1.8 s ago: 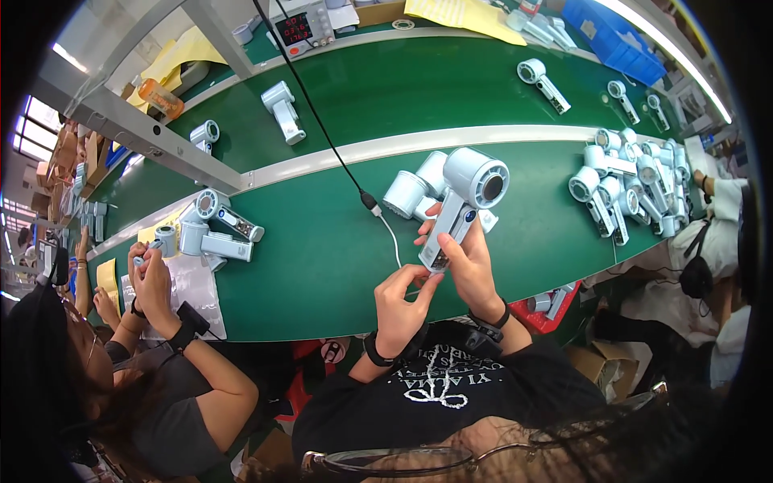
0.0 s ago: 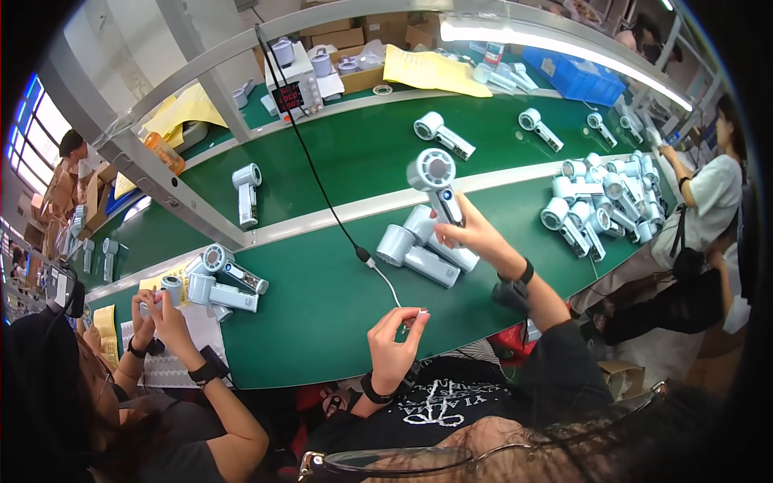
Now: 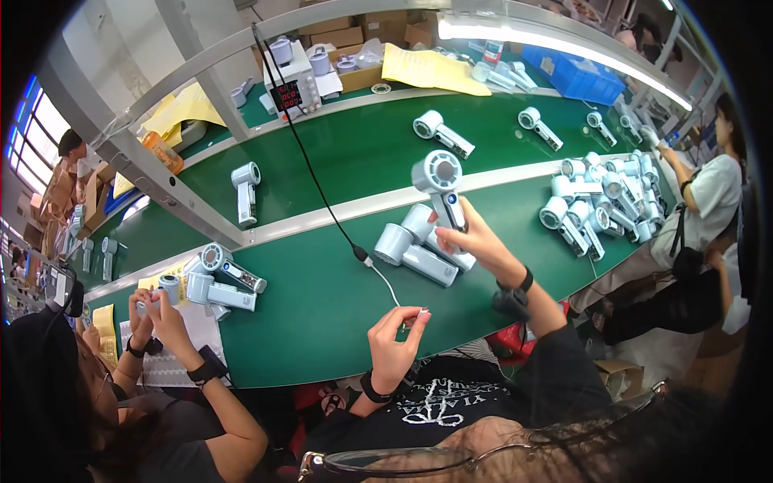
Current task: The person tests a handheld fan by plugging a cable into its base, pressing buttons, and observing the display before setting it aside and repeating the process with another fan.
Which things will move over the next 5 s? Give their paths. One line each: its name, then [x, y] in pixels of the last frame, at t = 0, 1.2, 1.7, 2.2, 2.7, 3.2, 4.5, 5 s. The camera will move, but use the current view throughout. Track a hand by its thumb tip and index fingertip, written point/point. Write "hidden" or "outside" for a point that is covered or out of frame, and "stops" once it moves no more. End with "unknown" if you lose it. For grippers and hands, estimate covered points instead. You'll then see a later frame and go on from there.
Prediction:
light blue handheld fan: [442, 190] [458, 235] [451, 238] [444, 241] [443, 233] [423, 114] [507, 119] [507, 119]
light blue handheld fan: [245, 192] [245, 192] [245, 192] [245, 192] [245, 192] [245, 192] [452, 228] [433, 240]
left hand: [423, 315]/[418, 312] [433, 310]/[430, 311] [428, 314]/[425, 313] [423, 316]/[422, 313] [424, 313]/[424, 309] [397, 309]/[399, 304] [442, 310]/[443, 304] [445, 310]/[444, 303]
right hand: [437, 236]/[437, 211] [431, 283]/[438, 251] [426, 290]/[433, 253] [419, 294]/[434, 250] [426, 285]/[440, 240] [422, 136]/[437, 111] [461, 250]/[436, 227] [460, 260]/[433, 236]

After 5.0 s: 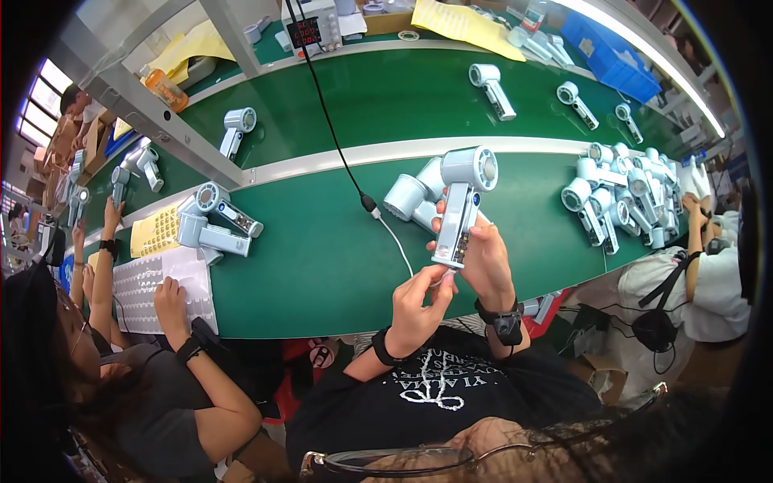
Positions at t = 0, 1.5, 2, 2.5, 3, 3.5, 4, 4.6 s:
light blue handheld fan: [463, 203] [451, 207] [459, 202] [442, 81] [449, 70] stops
light blue handheld fan: [237, 132] [237, 132] [237, 132] [237, 132] [299, 110] [367, 62] [475, 213] [463, 221]
left hand: [447, 279]/[448, 270] [435, 284]/[434, 278] [443, 282]/[439, 281] [418, 280]/[419, 282] [386, 269]/[390, 272] [373, 254]/[382, 266] [429, 276]/[436, 282] [442, 290]/[446, 287]
right hand: [473, 226]/[444, 196] [420, 259]/[434, 210] [434, 239]/[445, 201] [456, 110]/[462, 79] [346, 112]/[322, 78] [415, 104]/[406, 51] [490, 211]/[494, 178] [465, 239]/[477, 183]

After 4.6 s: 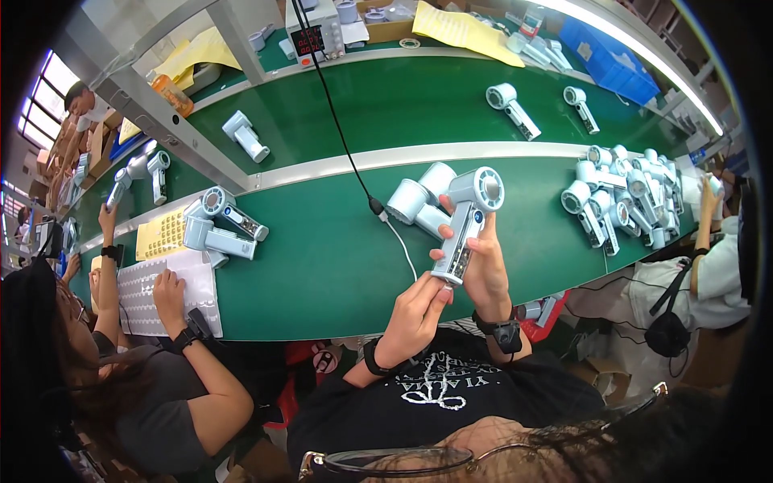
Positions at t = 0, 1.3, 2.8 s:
light blue handheld fan: [469, 220] [478, 221] [441, 91]
left hand: [447, 291]/[451, 288] [435, 288]/[439, 289] [407, 275]/[410, 287]
right hand: [469, 241]/[480, 187] [441, 260]/[496, 194] [377, 101]/[385, 70]

